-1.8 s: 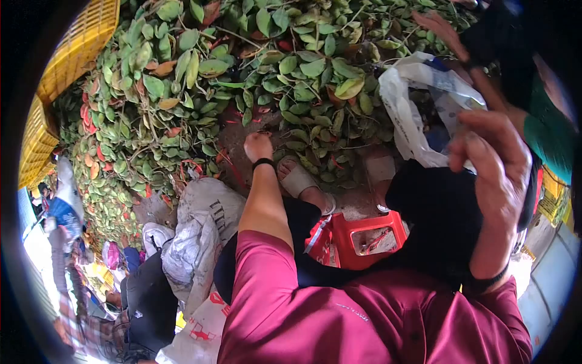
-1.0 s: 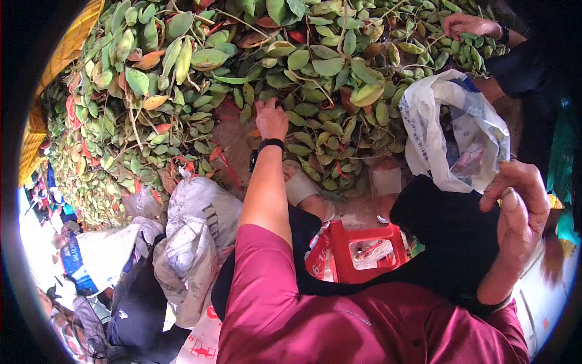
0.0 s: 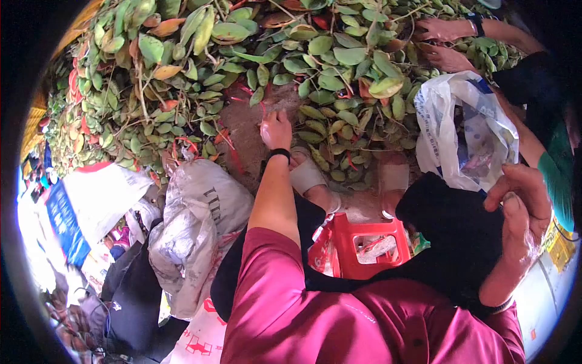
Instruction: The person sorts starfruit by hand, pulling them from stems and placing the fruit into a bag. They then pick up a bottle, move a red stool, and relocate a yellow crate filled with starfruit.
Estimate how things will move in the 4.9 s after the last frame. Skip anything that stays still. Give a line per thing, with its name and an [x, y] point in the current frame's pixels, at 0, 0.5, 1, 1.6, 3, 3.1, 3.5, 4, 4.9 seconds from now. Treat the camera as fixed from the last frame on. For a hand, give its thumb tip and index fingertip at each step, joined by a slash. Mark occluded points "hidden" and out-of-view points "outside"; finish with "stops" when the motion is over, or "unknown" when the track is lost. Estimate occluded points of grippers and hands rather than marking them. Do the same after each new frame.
left hand: [279, 114]/[275, 114] [234, 105]/[223, 100] [248, 108]/[245, 107] [297, 127]/[294, 122] [314, 93]/[307, 94] [319, 104]/[313, 105] [307, 98]/[292, 85] [312, 94]/[301, 79] [310, 86]/[304, 77]
right hand: [512, 199]/[507, 163] [501, 176]/[496, 147] [494, 186]/[491, 156] [482, 196]/[482, 161] [498, 187]/[497, 155] [498, 192]/[497, 157] [504, 190]/[501, 157] [495, 183]/[494, 153] [498, 188]/[498, 157]

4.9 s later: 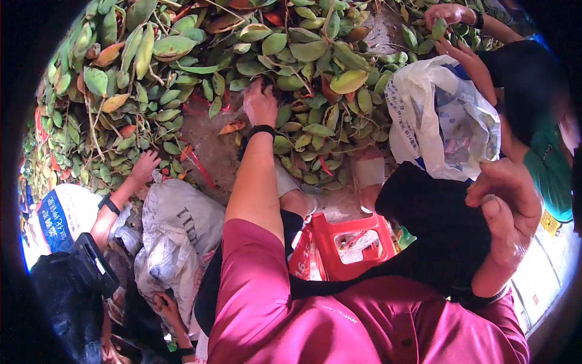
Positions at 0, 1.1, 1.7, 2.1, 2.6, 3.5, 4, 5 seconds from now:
handful of dark seeds: hidden hidden [258, 119] [259, 96] [265, 105] [292, 141] hidden hidden
left hand: [269, 88]/[262, 79] [281, 104]/[281, 92] [260, 109]/[258, 103] [266, 95]/[259, 93] [278, 94]/[271, 83] [269, 142]/[283, 121] [516, 310]/[523, 296] [251, 96]/[254, 95]
right hand: [485, 202]/[486, 164] [466, 199]/[467, 164] [474, 223]/[479, 184] [477, 220]/[480, 182] [479, 216]/[482, 176] [545, 255]/[519, 210] [527, 260]/[524, 274] [479, 156]/[474, 143]

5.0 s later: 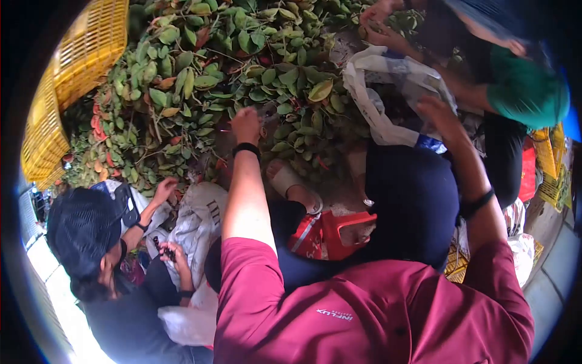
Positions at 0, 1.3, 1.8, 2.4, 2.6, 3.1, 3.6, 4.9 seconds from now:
handful of dark seeds: hidden hidden [287, 123] [267, 115] [271, 114] [337, 96] hidden hidden
left hand: [253, 108]/[255, 107] [306, 115]/[304, 112] [281, 114]/[289, 115] [269, 115]/[264, 113] [272, 115]/[267, 111] [340, 82]/[351, 77] [278, 97]/[277, 95] [296, 111]/[302, 110]
right hand: [420, 105]/[420, 102] [345, 112]/[342, 103] [350, 119]/[343, 104] [348, 114]/[346, 100] [347, 112]/[344, 97] [361, 131]/[352, 114] [371, 132]/[366, 113] [346, 116]/[351, 107]

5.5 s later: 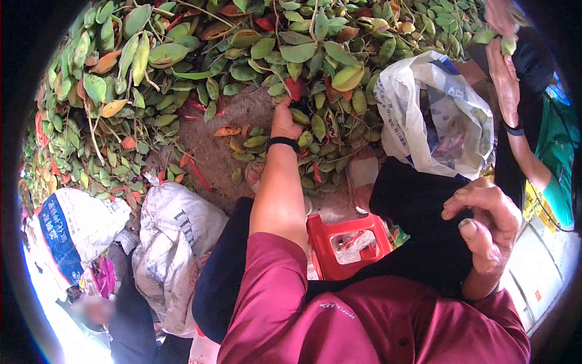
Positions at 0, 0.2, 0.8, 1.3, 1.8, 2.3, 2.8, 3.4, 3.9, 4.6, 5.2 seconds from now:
plump green fruit pod: [299, 116] [299, 116] [293, 124] [296, 133] [317, 183] [400, 302] [358, 288] [389, 304] outside outside [404, 297]
handful of dark seeds: hidden hidden [308, 112] [310, 121] [319, 155] [427, 259] [378, 237] [397, 224] hidden hidden hidden
thin stem with a small green pod: hidden hidden hidden hidden hidden hidden hidden hidden [379, 330] [451, 322] [446, 313]
left hand: [292, 93]/[301, 88] [290, 93]/[298, 88] [294, 101]/[300, 96] [299, 110]/[312, 105] [300, 150]/[318, 128] [446, 252]/[440, 224] [387, 257]/[375, 207] [444, 259]/[433, 193] outside/[446, 343] outside/[467, 359] [385, 295]/[418, 262]
right hand: [462, 227]/[459, 200] [464, 224]/[461, 197] [459, 227]/[458, 198] [455, 242]/[458, 216] [482, 248]/[470, 229] [493, 241]/[455, 235] [407, 193]/[386, 213] [424, 188]/[402, 192] [508, 185]/[500, 169] [453, 316]/[442, 298] [448, 324]/[446, 311]

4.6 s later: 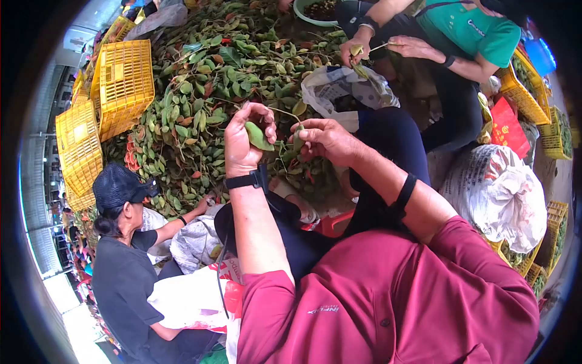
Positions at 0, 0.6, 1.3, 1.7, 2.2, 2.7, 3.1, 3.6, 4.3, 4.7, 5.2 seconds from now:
plump green fruit pod: [257, 136] [286, 149] [543, 184] hidden hidden hidden hidden hidden hidden hidden hidden
speckled green pod pair on a stem: hidden hidden hidden hidden hidden [287, 152] [285, 156] [265, 135] [299, 92] [319, 72] [302, 67]
thin stem with a small green pod: [296, 133] [329, 154] hidden hidden hidden hidden hidden hidden hidden hidden hidden
left hand: [245, 104]/[262, 112] [257, 135]/[276, 125] [284, 82]/[318, 79] [252, 118]/[268, 115] [225, 153]/[230, 154] [287, 157]/[281, 150] [287, 157]/[282, 155] [259, 143]/[258, 131] [264, 121]/[262, 117] [286, 150]/[279, 148] [290, 147]/[282, 148]
right hand: [300, 132]/[293, 131] [312, 145]/[307, 140] [536, 203]/[538, 193] [557, 222]/[560, 220] [327, 110]/[326, 97] [299, 80]/[301, 82] [293, 80]/[294, 81] [285, 91]/[286, 91] [293, 108]/[289, 106] [300, 87]/[305, 84] [287, 77]/[294, 74]

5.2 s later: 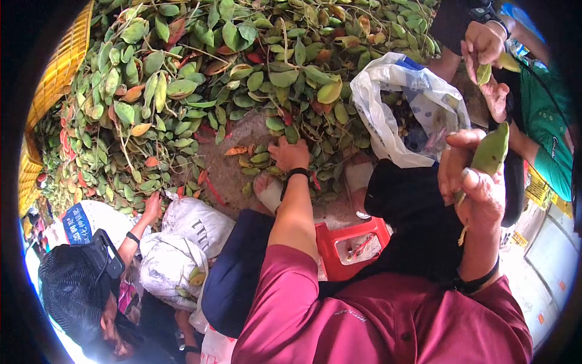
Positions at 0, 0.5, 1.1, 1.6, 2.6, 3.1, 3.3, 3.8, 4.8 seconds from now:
speckled green pod pair on a stem: [488, 157] [491, 192] [498, 156] [496, 160] [499, 176] [489, 262] [511, 266] [518, 277] hidden
bunch of smooth green pods: hidden hidden hidden hidden [283, 163] [484, 268] [501, 257] [522, 282] hidden
left hand: [298, 142]/[284, 139] [286, 160]/[284, 162] [294, 135]/[271, 118] [294, 149]/[280, 132] [265, 170]/[289, 136] [490, 280]/[478, 252] [500, 278]/[489, 252] [517, 295]/[533, 267] [294, 157]/[260, 126]
right hand: [471, 178]/[451, 133] [472, 215]/[459, 179] [483, 174]/[465, 136] [484, 176]/[463, 138] [487, 200]/[463, 163] [482, 291]/[483, 244] [497, 297]/[515, 250] [518, 290]/[522, 268] [515, 277]/[517, 272]

